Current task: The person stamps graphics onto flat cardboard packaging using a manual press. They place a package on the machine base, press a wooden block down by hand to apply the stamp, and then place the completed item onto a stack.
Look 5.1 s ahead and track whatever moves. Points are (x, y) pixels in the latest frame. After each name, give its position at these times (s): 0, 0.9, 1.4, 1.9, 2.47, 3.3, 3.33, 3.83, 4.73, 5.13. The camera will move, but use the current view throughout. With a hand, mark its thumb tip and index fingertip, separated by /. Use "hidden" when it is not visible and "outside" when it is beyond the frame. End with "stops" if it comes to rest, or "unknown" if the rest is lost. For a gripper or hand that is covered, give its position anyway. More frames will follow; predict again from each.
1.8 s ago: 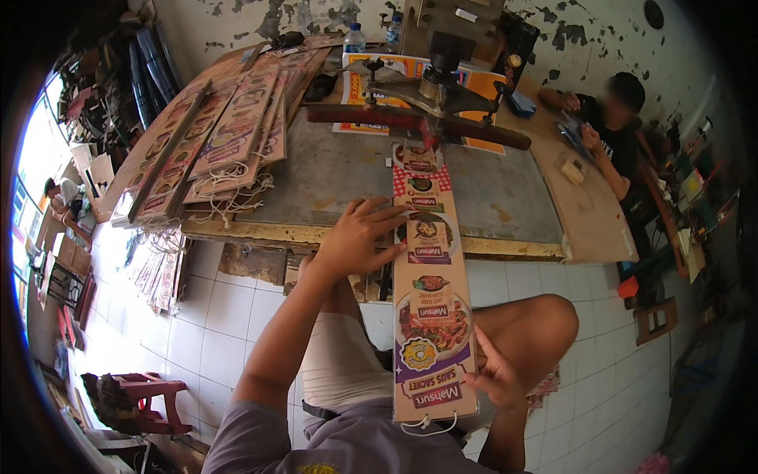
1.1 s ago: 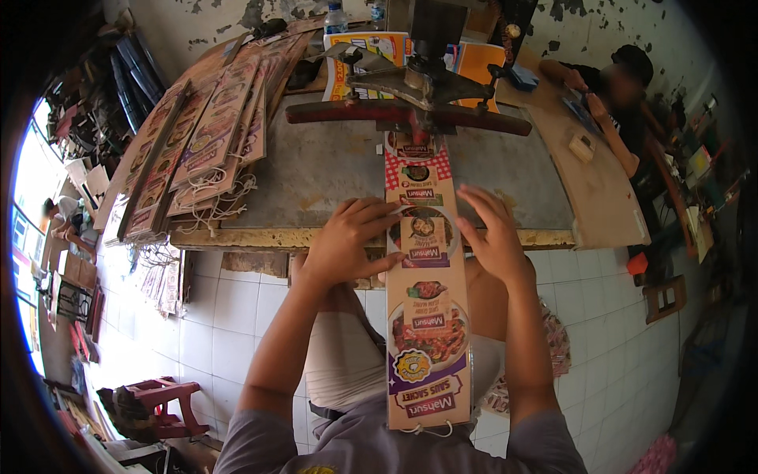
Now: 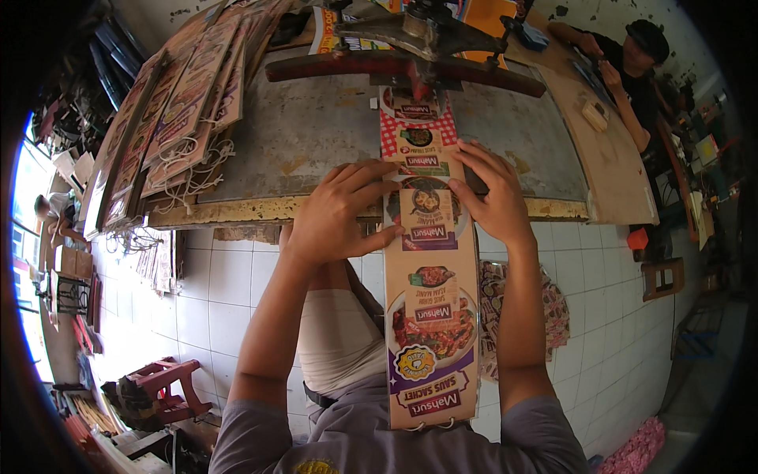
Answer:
left hand: (394, 228)/(396, 187) (395, 223)/(395, 178) (391, 222)/(391, 177) (395, 223)/(392, 177) (391, 223)/(391, 177) (395, 221)/(392, 176) (395, 221)/(392, 176) (394, 220)/(393, 176) (362, 228)/(385, 183) (370, 226)/(390, 187)
right hand: (451, 183)/(457, 155) (451, 182)/(456, 152) (448, 184)/(455, 153) (447, 184)/(454, 153) (449, 184)/(456, 153) (449, 182)/(456, 152) (449, 182)/(456, 151) (449, 182)/(456, 151) (509, 152)/(510, 132) (587, 128)/(602, 110)

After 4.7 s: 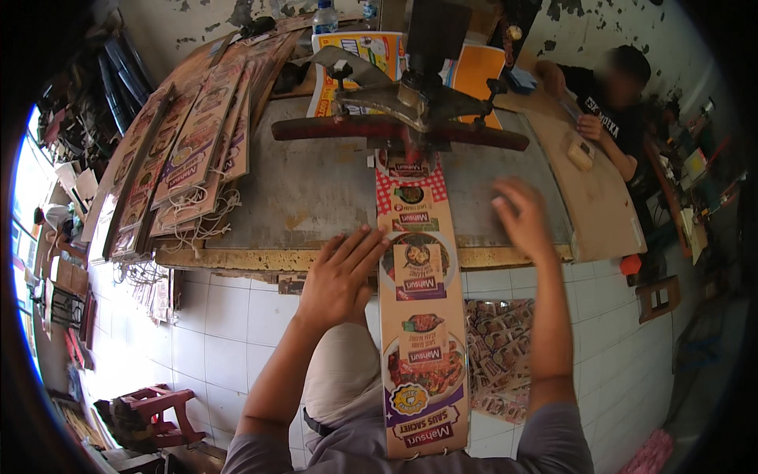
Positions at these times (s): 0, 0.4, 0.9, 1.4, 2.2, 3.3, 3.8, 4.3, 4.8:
small wooden block: (579, 155) (579, 155) (582, 153) (570, 176) (418, 213) (412, 181) stops
left hand: (362, 280)/(383, 239) (368, 277)/(387, 243) (385, 269)/(396, 242) (390, 267)/(402, 240) (387, 264)/(399, 238) (389, 268)/(399, 240) (390, 267)/(399, 241) (391, 268)/(399, 241) (366, 274)/(393, 243)
right hand: (498, 204)/(499, 184) (575, 169)/(589, 151) (575, 163)/(583, 150) (569, 182)/(571, 168) (428, 250)/(419, 221) (412, 204)/(407, 179) (415, 202)/(414, 179) (427, 193)/(428, 177) (446, 185)/(443, 162)

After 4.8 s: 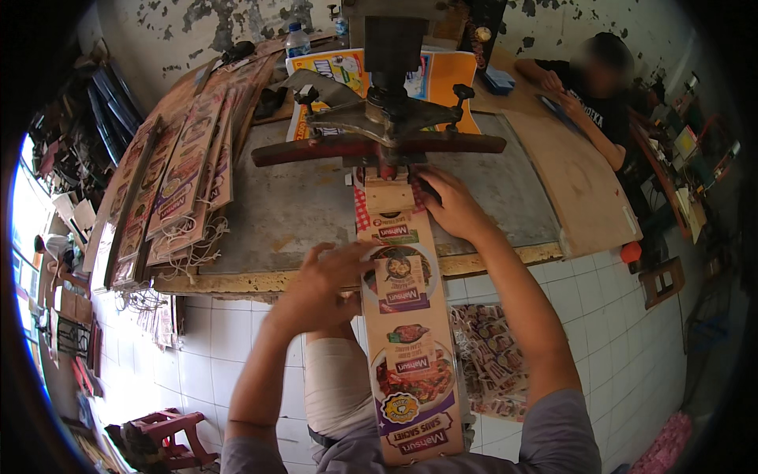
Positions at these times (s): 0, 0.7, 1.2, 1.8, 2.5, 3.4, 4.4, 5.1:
small wooden block: (388, 194) (388, 194) (388, 194) (388, 194) (389, 195) (564, 170) (560, 152) (562, 140)
left hand: (350, 290)/(372, 257) (350, 207)/(354, 177) (355, 208)/(358, 176) (353, 209)/(357, 176) (365, 242)/(366, 204) (315, 332)/(311, 332) (335, 346)/(326, 344) (338, 346)/(327, 344)
right hand: (423, 194)/(418, 172) (419, 201)/(414, 177) (421, 200)/(415, 177) (420, 197)/(415, 177) (417, 213)/(415, 183) (565, 179)/(572, 170) (561, 168)/(565, 154) (554, 157)/(565, 144)

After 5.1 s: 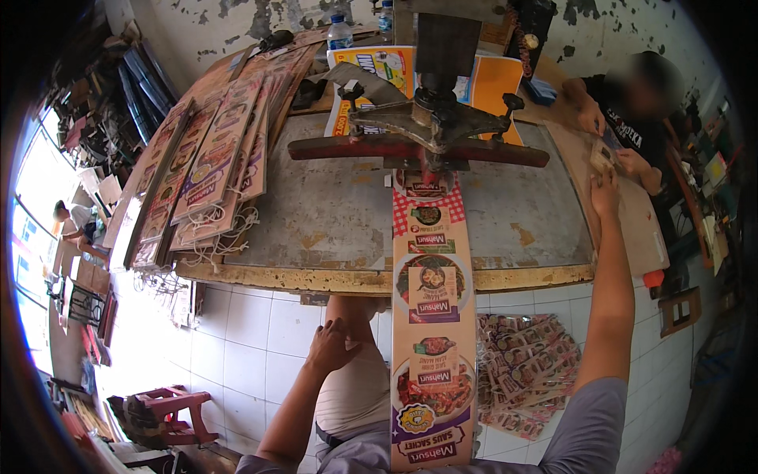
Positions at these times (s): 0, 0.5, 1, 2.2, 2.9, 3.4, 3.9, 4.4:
left hand: (359, 345)/(348, 341) (359, 337)/(349, 340) (358, 335)/(348, 338) (359, 331)/(351, 332) (358, 332)/(348, 336) (354, 333)/(345, 333) (357, 335)/(361, 326) (406, 320)/(412, 286)
right hand: (592, 175)/(605, 162) (577, 175)/(579, 174) (582, 176)/(582, 175) (582, 178)/(581, 176) (581, 177)/(579, 176) (580, 177)/(579, 175) (580, 194)/(581, 193) (467, 284)/(469, 249)

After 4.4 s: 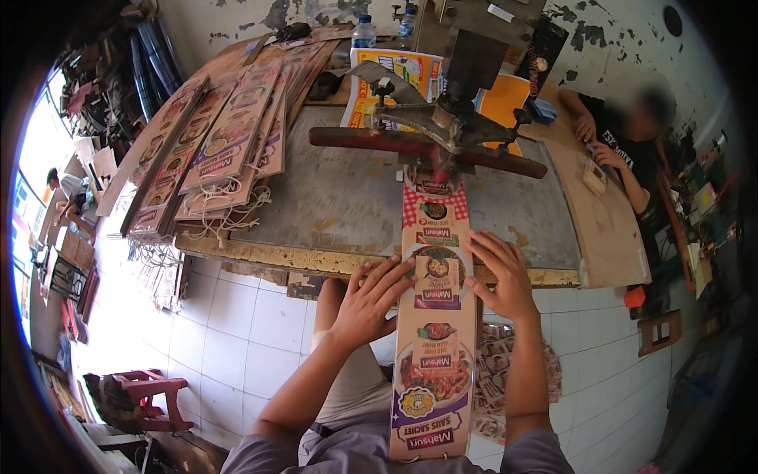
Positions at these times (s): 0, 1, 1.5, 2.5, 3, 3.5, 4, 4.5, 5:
long printed Mahsuri cardboard strip: (437, 287) (441, 243) (438, 238) stops
left hand: (404, 311)/(414, 277) (399, 317)/(417, 266) (407, 304)/(411, 257) (402, 289)/(405, 256) (393, 282)/(405, 254) (395, 283)/(405, 254) (415, 301)/(404, 254) (403, 292)/(419, 254) (404, 278)/(423, 257)
right hand: (465, 279)/(468, 247) (460, 238)/(471, 204) (460, 240)/(468, 207) (458, 258)/(464, 222) unknown

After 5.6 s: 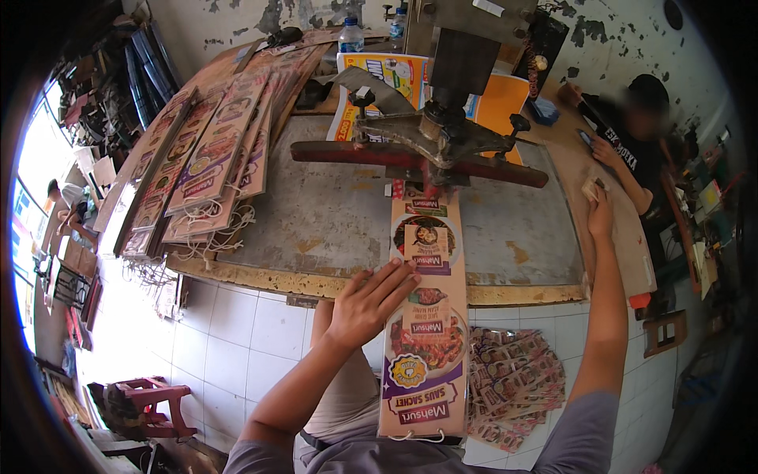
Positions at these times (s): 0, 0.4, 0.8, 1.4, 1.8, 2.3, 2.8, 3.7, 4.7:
small wooden block: (592, 190) (563, 239) (431, 283) (425, 227) (427, 220) (423, 213) (423, 213) (434, 215) (421, 218)
right hand: (593, 197)/(596, 183) (573, 266)/(579, 242) (454, 300)/(447, 267) (430, 234)/(424, 208) (430, 236)/(424, 210) (431, 236)/(431, 216) (433, 237)/(432, 215) (427, 236)/(452, 230) (436, 233)/(449, 210)

